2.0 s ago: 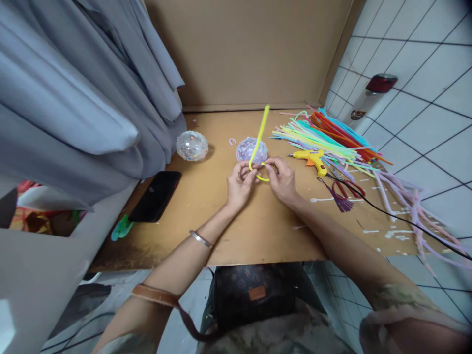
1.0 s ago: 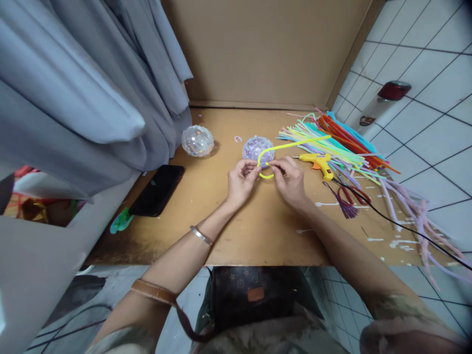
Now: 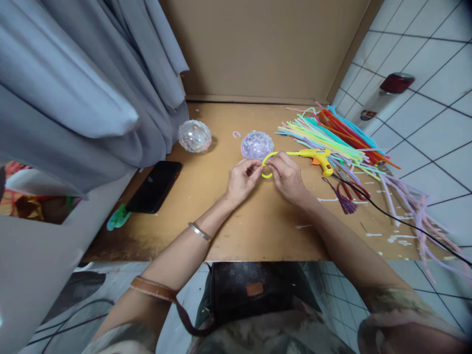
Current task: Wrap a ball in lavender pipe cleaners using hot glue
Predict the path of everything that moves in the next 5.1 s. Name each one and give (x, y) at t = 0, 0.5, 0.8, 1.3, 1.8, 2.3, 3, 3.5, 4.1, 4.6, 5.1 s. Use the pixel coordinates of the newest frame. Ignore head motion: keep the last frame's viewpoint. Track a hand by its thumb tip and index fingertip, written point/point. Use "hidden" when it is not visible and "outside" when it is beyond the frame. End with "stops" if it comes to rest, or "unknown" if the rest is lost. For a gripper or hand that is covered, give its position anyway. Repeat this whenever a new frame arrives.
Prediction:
yellow pipe cleaner loop: (265, 163) (264, 155) (263, 151) (261, 153) (259, 153) (259, 154) (266, 177) (267, 171) (266, 169) (266, 165) (272, 179)
red-handled scissors: (348, 190) (348, 190) (348, 190) (348, 190) (348, 190) (348, 190) (348, 190) (348, 190) (351, 190) (323, 188) (284, 185)
left hand: (265, 167)/(263, 168) (261, 157)/(259, 162) (260, 149)/(257, 152) (260, 151)/(255, 152) (254, 150)/(252, 152) (252, 152)/(251, 153) (263, 163)/(261, 166) (261, 161)/(260, 164) (261, 160)/(261, 162) (260, 157)/(259, 161) (272, 167)/(271, 170)
right hand: (270, 164)/(262, 168) (265, 156)/(265, 150) (266, 148)/(262, 143) (261, 153)/(261, 151) (264, 153)/(260, 153) (267, 155)/(261, 152) (270, 164)/(267, 165) (359, 181)/(361, 183) (352, 186)/(358, 185) unknown

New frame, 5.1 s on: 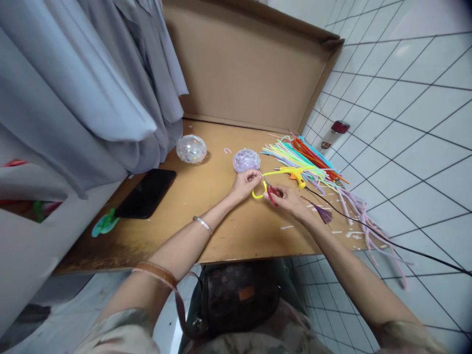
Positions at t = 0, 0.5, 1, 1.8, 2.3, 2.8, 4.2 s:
yellow pipe cleaner loop: (261, 188) (261, 196) (255, 197) (247, 182) (248, 183) (255, 189) (250, 180)
red-handled scissors: (271, 192) (269, 199) (274, 203) (290, 197) (284, 192) (282, 176) (287, 181)
left hand: (261, 178)/(260, 181) (263, 191)/(261, 192) (258, 190)/(258, 191) (258, 175)/(253, 178) (260, 176)/(254, 179) (262, 178)/(255, 181) (249, 171)/(250, 173)
right hand: (263, 193)/(271, 199) (264, 195)/(274, 207) (272, 205)/(285, 215) (291, 201)/(297, 204) (285, 196)/(288, 199) (283, 178)/(282, 178) (257, 172)/(249, 170)

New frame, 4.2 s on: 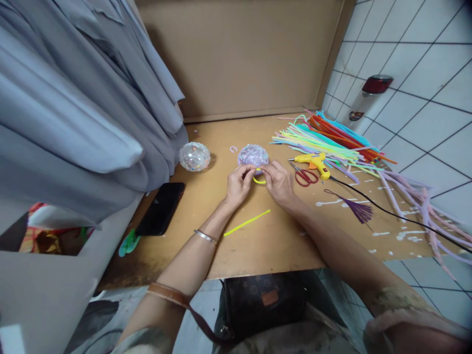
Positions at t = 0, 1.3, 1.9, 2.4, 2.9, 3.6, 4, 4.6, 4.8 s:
yellow pipe cleaner loop: (259, 180) (260, 181) (256, 168) (256, 164) (255, 166) (252, 169) (253, 169) stops
left hand: (255, 170)/(257, 172) (259, 171)/(258, 174) (252, 163)/(248, 169) (250, 161)/(247, 165) (247, 163)/(245, 167) (246, 166)/(244, 171) (246, 166)/(245, 171) stops
right hand: (264, 170)/(256, 169) (264, 170)/(259, 172) (263, 167)/(262, 169) (263, 160)/(263, 162) (258, 164)/(260, 162) (260, 166)/(259, 167) (261, 166)/(259, 167) (264, 163)/(262, 164) (265, 163)/(262, 164)

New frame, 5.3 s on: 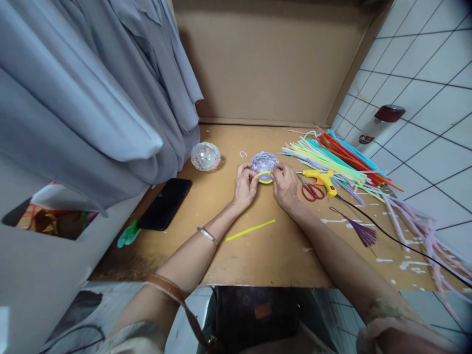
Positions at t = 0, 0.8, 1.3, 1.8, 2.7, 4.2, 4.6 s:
right hand: (273, 174)/(269, 173) (269, 176)/(268, 170) (265, 179)/(262, 169) (266, 179)/(261, 170) (264, 180)/(261, 169) (269, 174)/(268, 178) (268, 176)/(266, 179)

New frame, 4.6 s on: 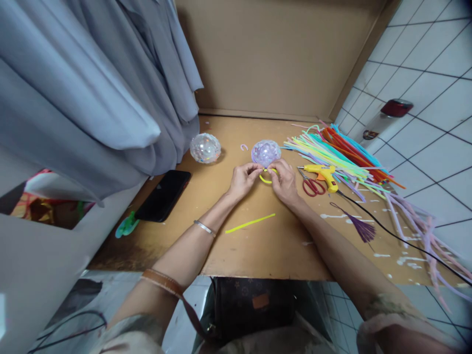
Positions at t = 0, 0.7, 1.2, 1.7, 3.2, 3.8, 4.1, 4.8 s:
yellow hot glue gun: (322, 172) (322, 172) (322, 172) (322, 171) (296, 164) stops
right hand: (269, 169)/(267, 173) (268, 170)/(266, 174) (277, 165)/(276, 169) (315, 173)/(330, 178) (291, 172)/(294, 166) stops

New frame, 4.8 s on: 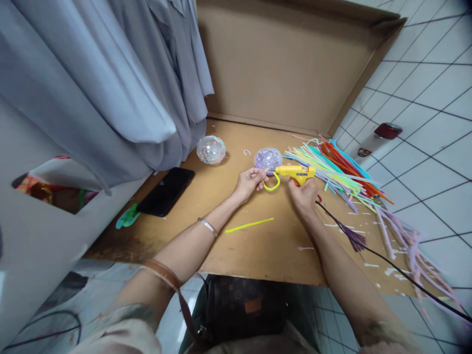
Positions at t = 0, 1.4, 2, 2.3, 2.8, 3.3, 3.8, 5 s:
yellow hot glue gun: (298, 173) (317, 180) stops
left hand: (270, 171)/(264, 176) (272, 175)/(264, 178) (274, 175)/(266, 176) (274, 178)/(270, 177) (275, 180)/(273, 181) stops
right hand: (292, 179)/(295, 176) (313, 183)/(322, 184) (277, 183)/(277, 181) (282, 181)/(278, 181) (282, 181)/(276, 183) stops

